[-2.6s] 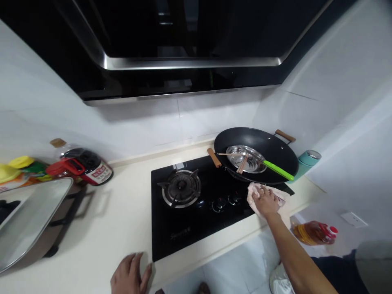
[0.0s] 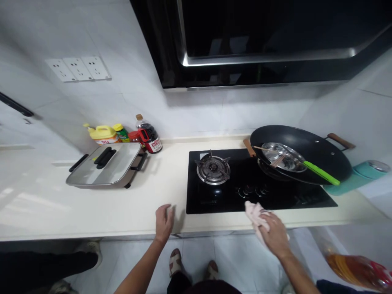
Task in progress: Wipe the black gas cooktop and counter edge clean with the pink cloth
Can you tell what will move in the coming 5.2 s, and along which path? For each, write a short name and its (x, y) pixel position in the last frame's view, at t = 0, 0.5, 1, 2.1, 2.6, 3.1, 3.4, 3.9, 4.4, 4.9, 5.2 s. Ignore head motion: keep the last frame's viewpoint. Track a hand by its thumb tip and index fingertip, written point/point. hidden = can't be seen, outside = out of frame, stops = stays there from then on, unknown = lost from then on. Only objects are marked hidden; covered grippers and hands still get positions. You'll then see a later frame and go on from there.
pink cloth: (260, 219) (254, 217) (172, 224) (185, 175) (180, 155) (159, 169) (175, 178) (159, 223) (170, 222) (182, 220) (174, 194)
left hand: (171, 210)/(170, 207) (173, 210)/(174, 208) (157, 229)/(158, 222) (190, 178)/(193, 172) (182, 157)/(182, 151) (163, 169)/(160, 164) (180, 179)/(178, 173) (161, 232)/(159, 221) unknown
right hand: (262, 225)/(260, 218) (248, 222)/(252, 215) (180, 221)/(175, 214) (225, 209)/(228, 199) unknown

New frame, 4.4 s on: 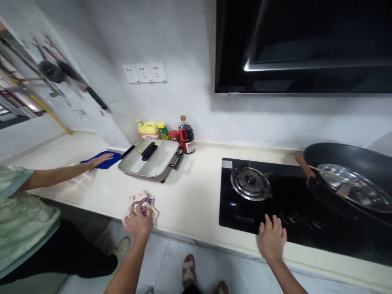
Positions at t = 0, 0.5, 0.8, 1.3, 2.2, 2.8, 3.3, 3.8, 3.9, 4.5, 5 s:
pink cloth: (201, 224) (214, 227) (209, 197) (236, 228) (252, 238) (339, 260) (269, 230) (287, 196) (287, 195) (276, 218) (228, 213)
right hand: (263, 225)/(266, 216) (265, 225)/(264, 216) (277, 255)/(272, 243) (259, 258)/(256, 242) (253, 261)/(243, 242) (342, 278)/(324, 256) (273, 234)/(271, 221) (281, 190)/(289, 187) (280, 190)/(289, 188) (263, 219)/(267, 215) (211, 215)/(209, 206)

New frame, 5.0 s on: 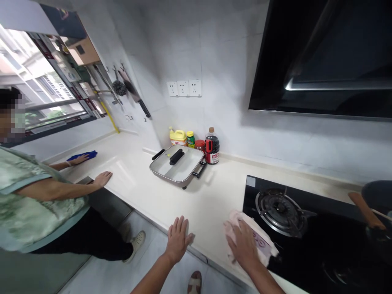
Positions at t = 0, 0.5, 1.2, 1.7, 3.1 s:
pink cloth: (250, 238) (243, 264) outside (334, 239) outside
right hand: (229, 235)/(229, 224) (238, 287)/(228, 265) outside (323, 231)/(331, 234) outside/(286, 288)

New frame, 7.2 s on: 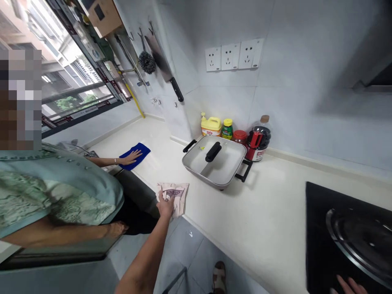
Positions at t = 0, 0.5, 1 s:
pink cloth: (173, 198) (205, 222) (253, 258)

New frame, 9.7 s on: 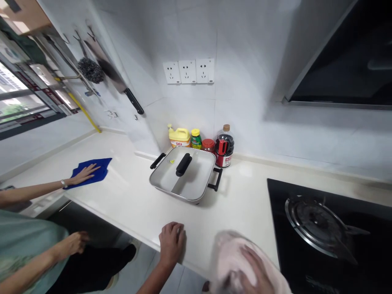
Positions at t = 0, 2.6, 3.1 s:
pink cloth: hidden (266, 196) (316, 290)

